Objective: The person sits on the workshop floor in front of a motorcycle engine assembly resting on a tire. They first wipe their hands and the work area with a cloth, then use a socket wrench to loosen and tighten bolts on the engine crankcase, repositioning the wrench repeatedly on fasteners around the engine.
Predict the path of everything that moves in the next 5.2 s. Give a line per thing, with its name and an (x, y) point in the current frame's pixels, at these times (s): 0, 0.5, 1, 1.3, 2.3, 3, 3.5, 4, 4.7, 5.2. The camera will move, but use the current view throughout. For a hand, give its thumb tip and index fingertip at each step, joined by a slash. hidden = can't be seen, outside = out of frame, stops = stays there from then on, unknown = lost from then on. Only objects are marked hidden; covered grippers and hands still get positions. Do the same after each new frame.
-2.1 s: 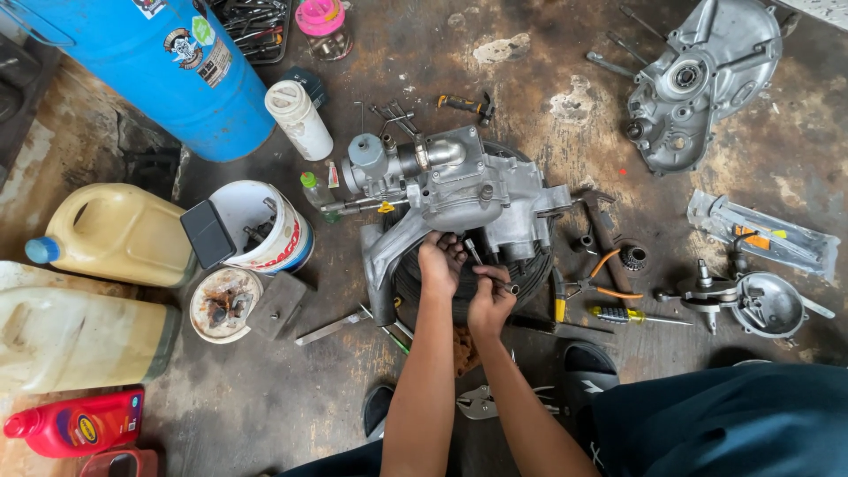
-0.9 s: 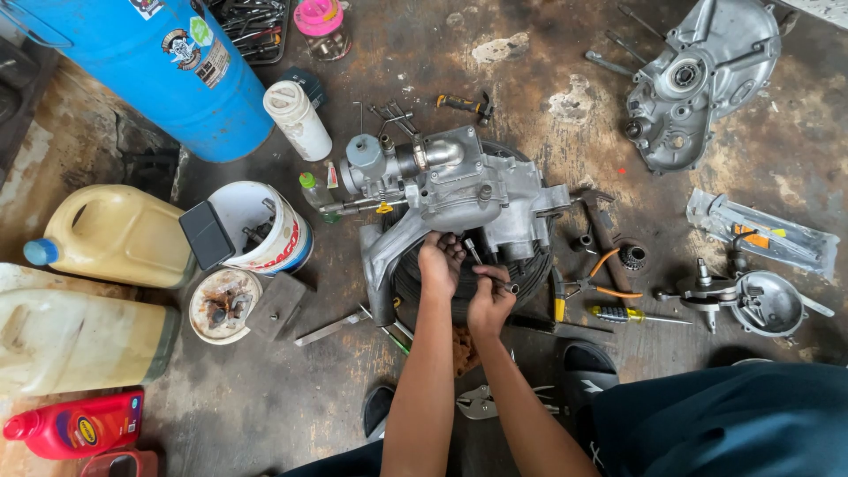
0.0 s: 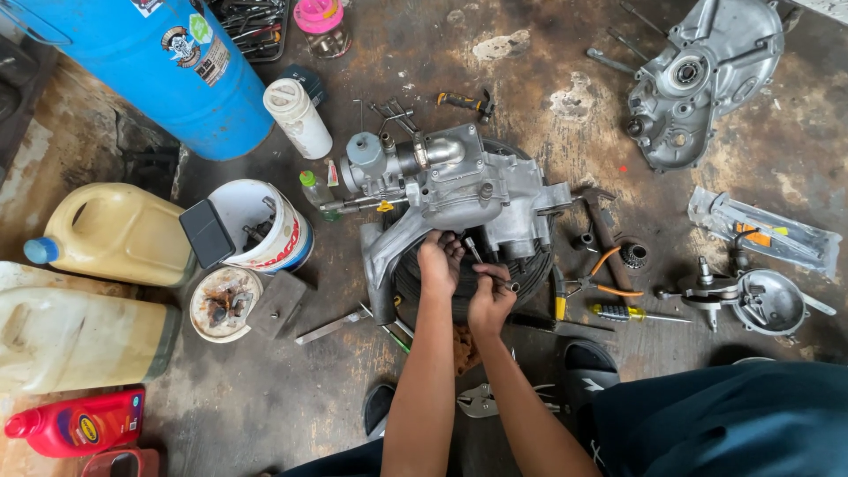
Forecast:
Y-shaped metal socket wrench: (488, 274) (488, 274) (488, 274) (488, 275) (476, 276) (358, 322) (284, 363) (290, 360) (426, 310) (515, 292)
small metal nut: hidden hidden hidden hidden hidden (233, 333) (252, 342) (262, 343) stops
left hand: (437, 229)/(444, 233) (438, 229)/(445, 232) (437, 227)/(443, 231) (440, 228)/(445, 234) (431, 238)/(429, 242) (224, 319)/(220, 326) (238, 340)/(232, 345) (238, 343)/(222, 346) (354, 285)/(367, 292) (455, 272)/(457, 270)
right hand: (480, 276)/(473, 271) (480, 278)/(473, 273) (480, 278)/(474, 273) (481, 277)/(474, 272) (467, 279)/(460, 274) (349, 322)/(337, 323) (279, 369)/(268, 368) (287, 364)/(275, 361) (420, 310)/(418, 300) (517, 293)/(518, 281)

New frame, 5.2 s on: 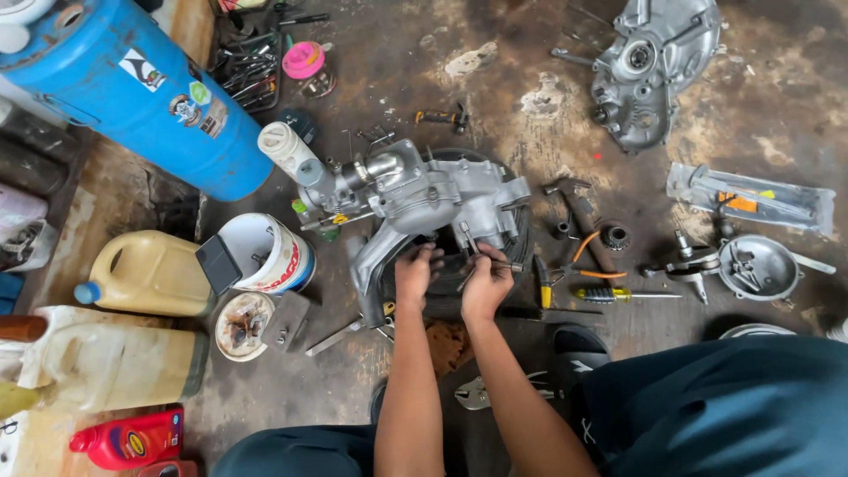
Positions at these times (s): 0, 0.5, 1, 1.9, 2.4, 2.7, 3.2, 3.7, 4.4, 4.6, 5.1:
left hand: (427, 248)/(433, 247) (409, 223)/(381, 228) (414, 207)/(396, 229) (454, 235)/(469, 248) (464, 237)/(473, 237) (472, 223)/(474, 226) (473, 220)/(474, 228) (472, 220)/(472, 228) (478, 226)/(471, 227) stops
right hand: (480, 258)/(480, 247) (476, 243)/(476, 234) (474, 239)/(478, 227) (483, 238)/(482, 261) (463, 244)/(467, 262) (468, 257)/(481, 240) (496, 263)/(468, 272) (479, 258)/(478, 258) (500, 269)/(478, 274) (476, 259)/(487, 257) (486, 264)/(485, 259)

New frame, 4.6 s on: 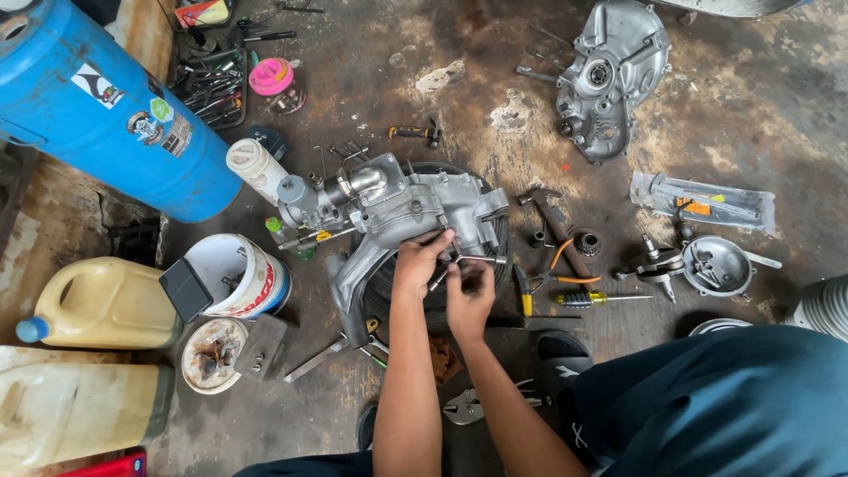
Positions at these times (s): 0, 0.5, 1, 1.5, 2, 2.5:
right hand: (453, 267)/(464, 264) (463, 270)/(462, 266) (471, 269)/(451, 279) (459, 265)/(462, 265) (460, 274)/(473, 260) (470, 258)/(451, 269)

